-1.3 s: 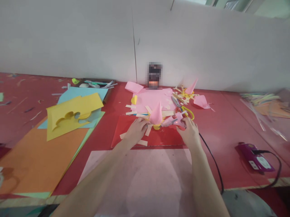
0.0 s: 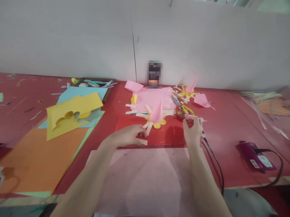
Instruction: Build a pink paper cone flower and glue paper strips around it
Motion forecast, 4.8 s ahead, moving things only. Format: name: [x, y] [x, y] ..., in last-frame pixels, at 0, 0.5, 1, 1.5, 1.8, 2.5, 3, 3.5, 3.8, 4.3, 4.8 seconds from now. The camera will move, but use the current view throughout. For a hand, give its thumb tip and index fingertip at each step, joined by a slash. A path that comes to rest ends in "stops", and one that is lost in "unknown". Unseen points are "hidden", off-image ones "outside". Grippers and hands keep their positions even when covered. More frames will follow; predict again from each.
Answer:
cream paper strip: [142, 142] [146, 136] [156, 130] [157, 135] [159, 130] [160, 129] [158, 132] stops
left hand: [144, 142]/[145, 139] [147, 138]/[144, 138] [156, 131]/[152, 132] [158, 135]/[155, 131] [159, 135]/[157, 139] [155, 129]/[155, 127] [155, 129]/[154, 126] [155, 131]/[153, 126] [156, 132]/[153, 127] [156, 132]/[155, 125] [156, 132]/[156, 125]
right hand: [187, 120]/[187, 120] [173, 122]/[173, 122] [158, 132]/[155, 133] [159, 130]/[159, 132] [163, 126]/[162, 128] [164, 125]/[163, 125] [159, 125]/[160, 127] [159, 125]/[160, 127] [159, 125]/[160, 128] [161, 124]/[161, 125] [162, 124]/[159, 126]

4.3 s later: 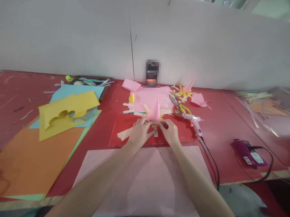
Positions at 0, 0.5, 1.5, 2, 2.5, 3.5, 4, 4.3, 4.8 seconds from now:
cream paper strip: [156, 131] [156, 131] [156, 131] [156, 130] [156, 131] [156, 130] [155, 130] [167, 119] [166, 121]
left hand: [154, 131]/[153, 124] [154, 131]/[154, 125] [155, 135]/[156, 126] [157, 135]/[155, 126] [154, 131]/[156, 125] [148, 127]/[149, 122] [149, 127]/[152, 123] [148, 125]/[150, 120] [142, 122]/[143, 117]
right hand: [159, 123]/[159, 124] [160, 123]/[157, 125] [160, 123]/[157, 124] [160, 123]/[157, 124] [160, 123]/[157, 124] [165, 121]/[161, 122] [165, 121]/[161, 120] [161, 124]/[157, 125] [159, 125]/[155, 123]

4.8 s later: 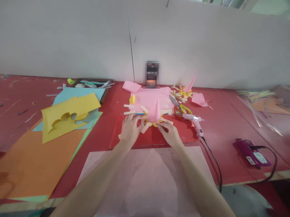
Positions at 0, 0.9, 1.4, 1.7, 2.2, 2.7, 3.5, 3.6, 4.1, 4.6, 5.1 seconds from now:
left hand: [143, 123]/[144, 117] [141, 117]/[139, 111] [156, 133]/[157, 127] [149, 127]/[152, 125] [146, 127]/[150, 125] [147, 126]/[151, 124] [145, 127]/[153, 124] [145, 127]/[153, 124] [145, 127]/[153, 125] [146, 128]/[152, 129] [152, 127]/[152, 128]
right hand: [159, 126]/[156, 124] [166, 123]/[163, 121] [196, 118]/[196, 115] [179, 120]/[177, 120] [162, 128]/[162, 130] [165, 125]/[164, 126] [177, 120]/[176, 121] [180, 118]/[180, 119] [167, 121]/[167, 122] [165, 122]/[166, 124] [164, 122]/[164, 123]

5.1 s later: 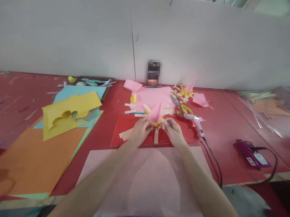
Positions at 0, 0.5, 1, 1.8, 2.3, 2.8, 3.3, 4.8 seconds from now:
left hand: [153, 127]/[152, 128] [151, 124]/[150, 126] [147, 121]/[146, 122] [147, 120]/[144, 122] [148, 121]/[144, 123] [153, 127]/[152, 128] [149, 123]/[151, 124] [149, 124]/[152, 124]
right hand: [165, 122]/[165, 123] [163, 122]/[163, 124] [160, 123]/[161, 125] [155, 127]/[152, 128] [154, 127]/[152, 128] [153, 131]/[152, 127] [181, 116]/[180, 117] [164, 140]/[158, 126]

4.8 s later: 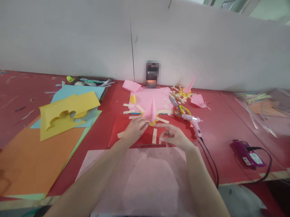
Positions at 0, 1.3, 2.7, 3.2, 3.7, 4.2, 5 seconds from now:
pink hot glue gun: [193, 120] [191, 119] [169, 118] [169, 118] [169, 117] [191, 115] [194, 119]
left hand: [147, 124]/[151, 124] [169, 157]/[168, 158] [143, 120]/[144, 120] [146, 124]/[147, 125] [145, 125]/[147, 126] [144, 125]/[147, 125] [151, 127]/[151, 127]
right hand: [162, 140]/[156, 126] [197, 118]/[198, 117] [170, 125]/[173, 119] [172, 124]/[173, 119] [174, 123]/[173, 118] [186, 120]/[192, 119] [167, 123]/[164, 122]

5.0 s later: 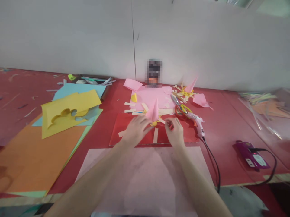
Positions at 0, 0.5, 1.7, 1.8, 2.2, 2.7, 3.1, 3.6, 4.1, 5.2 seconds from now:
cream paper strip: [155, 136] [156, 136] [157, 129] [157, 127] [155, 129] stops
left hand: [152, 127]/[152, 126] [157, 142]/[155, 143] [158, 134]/[154, 135] [157, 132]/[154, 133] [145, 121]/[149, 121] [149, 123]/[149, 124] [150, 123]/[149, 123] [150, 122]/[149, 123] [151, 122]/[149, 123] [154, 125]/[149, 123]
right hand: [169, 122]/[166, 121] [173, 121]/[171, 120] [157, 128]/[160, 128] [157, 128]/[160, 128] [157, 127]/[160, 128] [157, 127]/[159, 127] [157, 127]/[159, 127] [160, 125]/[160, 126] [158, 123]/[156, 126] [157, 123]/[156, 126]

